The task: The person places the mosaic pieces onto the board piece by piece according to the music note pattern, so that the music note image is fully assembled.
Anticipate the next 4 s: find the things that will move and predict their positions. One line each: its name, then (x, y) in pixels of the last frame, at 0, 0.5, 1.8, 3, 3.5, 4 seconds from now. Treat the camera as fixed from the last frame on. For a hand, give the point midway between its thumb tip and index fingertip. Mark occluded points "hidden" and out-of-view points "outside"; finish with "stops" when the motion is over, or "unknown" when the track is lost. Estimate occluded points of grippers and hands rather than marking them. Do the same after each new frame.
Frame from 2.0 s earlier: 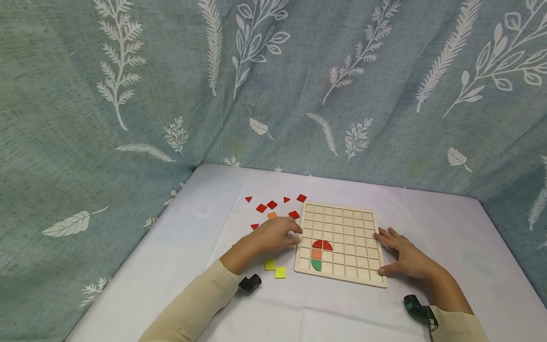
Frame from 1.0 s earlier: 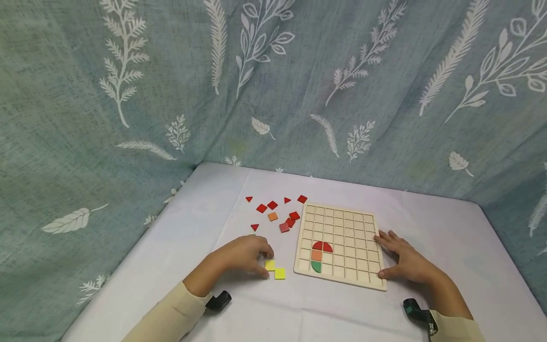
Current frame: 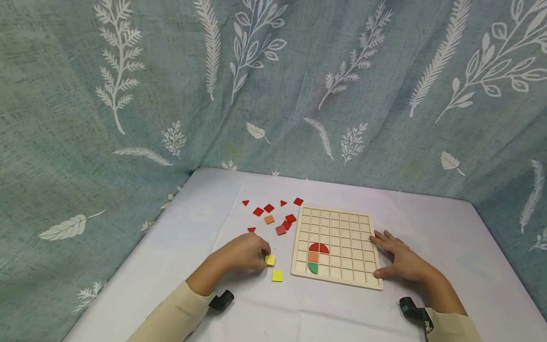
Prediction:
yellow square tile: (270, 260) (281, 252) (319, 255) (326, 258) stops
left hand: (256, 261) (270, 254) (305, 257) (313, 258) (313, 257) (306, 258)

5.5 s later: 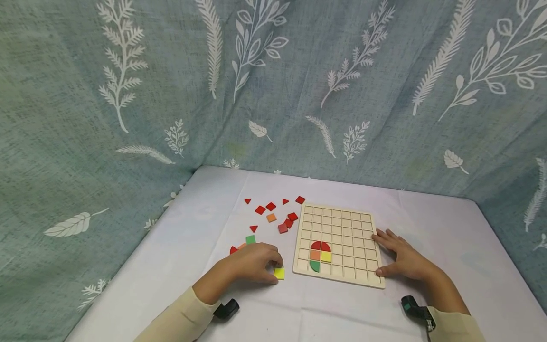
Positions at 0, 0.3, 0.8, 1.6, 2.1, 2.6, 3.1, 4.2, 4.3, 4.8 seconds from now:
yellow square tile: (279, 273) (281, 273) (290, 265) (318, 258) (327, 263) (329, 268) stops
left hand: (269, 274) (271, 274) (281, 265) (306, 259) (314, 264) (314, 268) (320, 271) (315, 269) (314, 270) (291, 262)

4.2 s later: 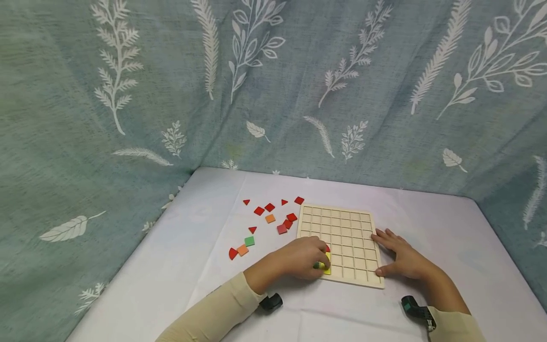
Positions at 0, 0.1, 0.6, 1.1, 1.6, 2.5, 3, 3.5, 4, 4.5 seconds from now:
red quarter-circle tile: (232, 254) (232, 254) (232, 254) (232, 254) (232, 254) (229, 250) (232, 253) (233, 255) (235, 249) (268, 249)
left hand: (314, 270) (314, 270) (290, 263) (257, 254) (230, 256) (226, 253) (223, 256) (223, 255) (226, 252) (258, 252)

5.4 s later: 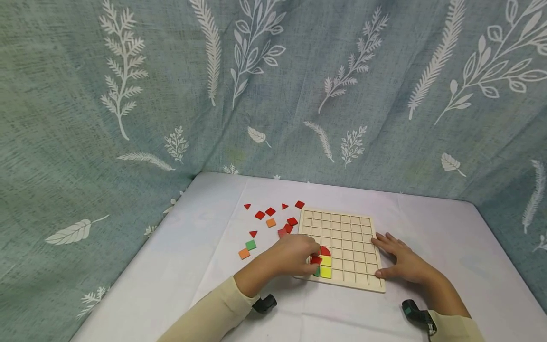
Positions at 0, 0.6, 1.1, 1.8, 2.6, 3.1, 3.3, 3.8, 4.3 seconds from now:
red quarter-circle tile: (316, 260) (336, 271) stops
left hand: (303, 262) (321, 272) (325, 273) (324, 273) (323, 272) (316, 263) (308, 263) (284, 255) (263, 243)

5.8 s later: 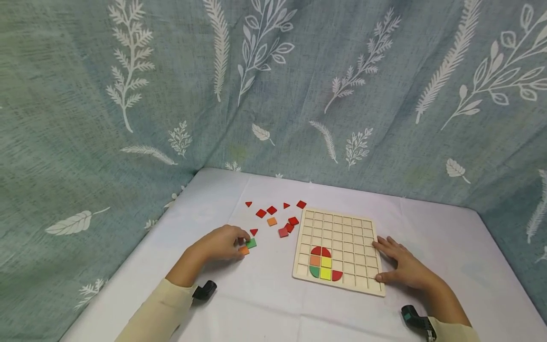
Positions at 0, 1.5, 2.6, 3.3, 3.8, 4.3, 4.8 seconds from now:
orange square tile: (244, 251) (272, 245) (304, 249) (323, 256) (335, 264) stops
left hand: (237, 248) (263, 245) (294, 249) (314, 257) (324, 263) stops

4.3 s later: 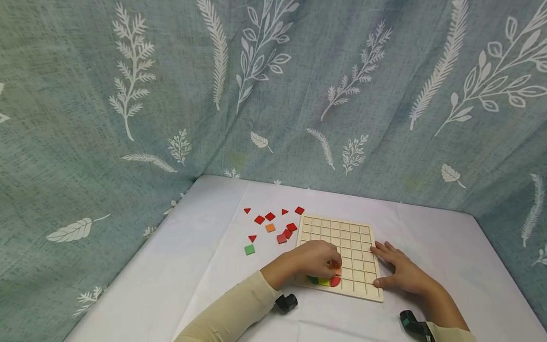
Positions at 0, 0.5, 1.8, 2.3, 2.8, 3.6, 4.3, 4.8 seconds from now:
left hand: (326, 270) (326, 269) (328, 269) (302, 258) (273, 250) (243, 243) (241, 250) (245, 249)

